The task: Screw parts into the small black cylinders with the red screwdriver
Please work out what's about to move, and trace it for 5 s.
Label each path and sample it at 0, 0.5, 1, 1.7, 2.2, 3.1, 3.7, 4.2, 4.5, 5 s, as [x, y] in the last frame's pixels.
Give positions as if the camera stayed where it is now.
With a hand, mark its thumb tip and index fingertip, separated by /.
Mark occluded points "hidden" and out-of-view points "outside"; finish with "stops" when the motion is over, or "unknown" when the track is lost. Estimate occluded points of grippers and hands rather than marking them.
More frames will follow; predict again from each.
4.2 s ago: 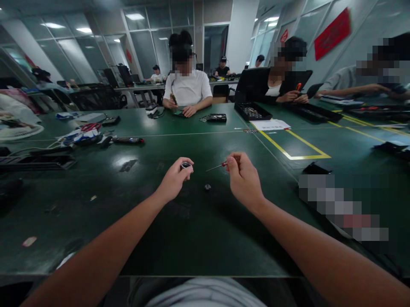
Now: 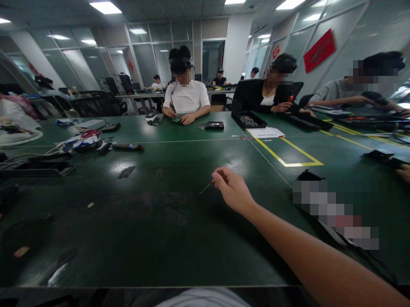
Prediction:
red screwdriver: [211, 182] [212, 182] [211, 182] [212, 178] [216, 185] [214, 174] [214, 178] [213, 176] [213, 179] [212, 180]
small black cylinder: hidden hidden [22, 200] [178, 170] [193, 177] stops
right hand: [213, 174]/[212, 179] [214, 173]/[212, 178] [213, 174]/[212, 178] [212, 176]/[210, 174] [217, 173]/[216, 178] [220, 170]/[218, 169] [221, 171]/[215, 169] [220, 172]/[214, 167] [216, 172]/[211, 169] [216, 173]/[211, 178]

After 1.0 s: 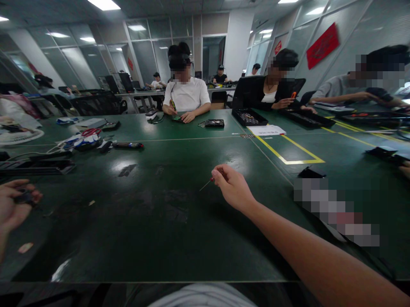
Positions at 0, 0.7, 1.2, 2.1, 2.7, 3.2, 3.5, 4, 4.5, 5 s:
red screwdriver: [211, 180] [212, 175] [216, 183] [214, 171] [214, 175] [213, 173] [213, 176] stops
small black cylinder: [25, 198] [178, 167] [193, 175] [193, 177] stops
left hand: [32, 193]/[31, 186] [180, 165]/[184, 162] [201, 182]/[202, 170] [200, 183]/[201, 170] stops
right hand: [213, 171]/[212, 176] [212, 173]/[210, 171] [217, 171]/[216, 176] [220, 167]/[218, 167] [221, 168]/[215, 166] [220, 170]/[214, 164] [216, 170]/[211, 167] [216, 170]/[211, 175] [217, 174]/[212, 166] [215, 174]/[210, 167]

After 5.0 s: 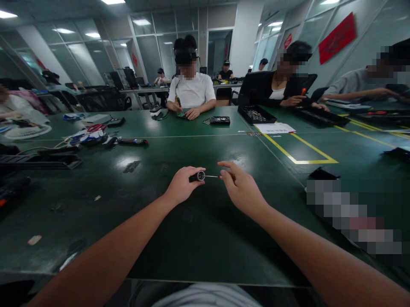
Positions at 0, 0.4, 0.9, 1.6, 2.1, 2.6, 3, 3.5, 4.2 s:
red screwdriver: [220, 177] [219, 178] [221, 172] [220, 171] [220, 171] [225, 168] [224, 169] stops
right hand: [222, 172]/[217, 165] [225, 168]/[219, 167] [227, 165]/[221, 171] [226, 168]/[222, 164] [225, 168]/[221, 165] [235, 157]/[231, 162] [232, 162]/[227, 165] [227, 168]/[221, 164] [229, 164]/[224, 164]

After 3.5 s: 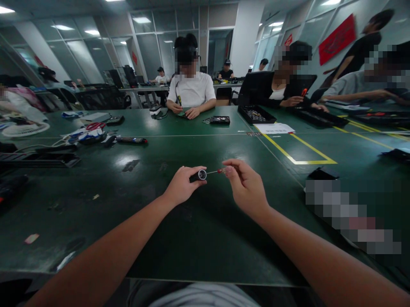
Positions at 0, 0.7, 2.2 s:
red screwdriver: [219, 171] [221, 171] [234, 160]
small black cylinder: [199, 176] [200, 178] [218, 185]
left hand: [205, 182]/[207, 169] [206, 183]/[209, 170] [221, 191]/[223, 187]
right hand: [227, 167]/[221, 164] [229, 164]/[224, 164] [249, 155]/[242, 155]

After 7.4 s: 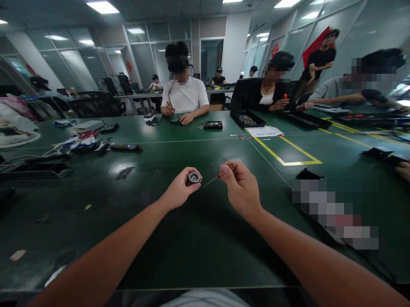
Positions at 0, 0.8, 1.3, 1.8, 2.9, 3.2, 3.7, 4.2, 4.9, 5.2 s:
right hand: [222, 166]/[219, 169] [220, 167]/[218, 170] [219, 172]/[211, 174] [222, 172]/[217, 171] [220, 173]/[212, 173] [220, 173]/[216, 169] [217, 174]/[214, 169] [220, 174]/[213, 170] [219, 172]/[212, 175] [220, 174]/[216, 170]

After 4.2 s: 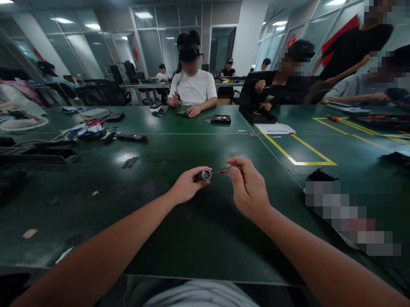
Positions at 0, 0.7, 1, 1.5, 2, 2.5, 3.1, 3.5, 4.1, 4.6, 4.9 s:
red screwdriver: [223, 171] [223, 173] [223, 171] [223, 173] [222, 169] [229, 165] [225, 169] [228, 167] [231, 171] [235, 158] [234, 158]
small black cylinder: [203, 176] [203, 176] [202, 176] [202, 175] [202, 175] [202, 173] [202, 175] [202, 174] [194, 166] [215, 186] [225, 189]
small round insert: hidden hidden hidden hidden hidden hidden [206, 174] [213, 174] [228, 193] stops
left hand: [210, 183]/[212, 170] [210, 183]/[212, 170] [210, 183]/[211, 170] [210, 183]/[211, 170] [209, 182]/[211, 170] [207, 180]/[211, 167] [207, 181]/[210, 168] [207, 181]/[210, 167] [200, 171]/[201, 163] [224, 191]/[227, 186] [231, 199]/[231, 193]
right hand: [232, 169]/[224, 164] [231, 167]/[223, 169] [231, 168]/[227, 164] [231, 168]/[224, 168] [229, 166]/[225, 165] [240, 154]/[236, 160] [232, 164]/[228, 165] [233, 163]/[230, 165] [233, 160]/[232, 166] [240, 156]/[237, 155] [239, 157]/[235, 157]

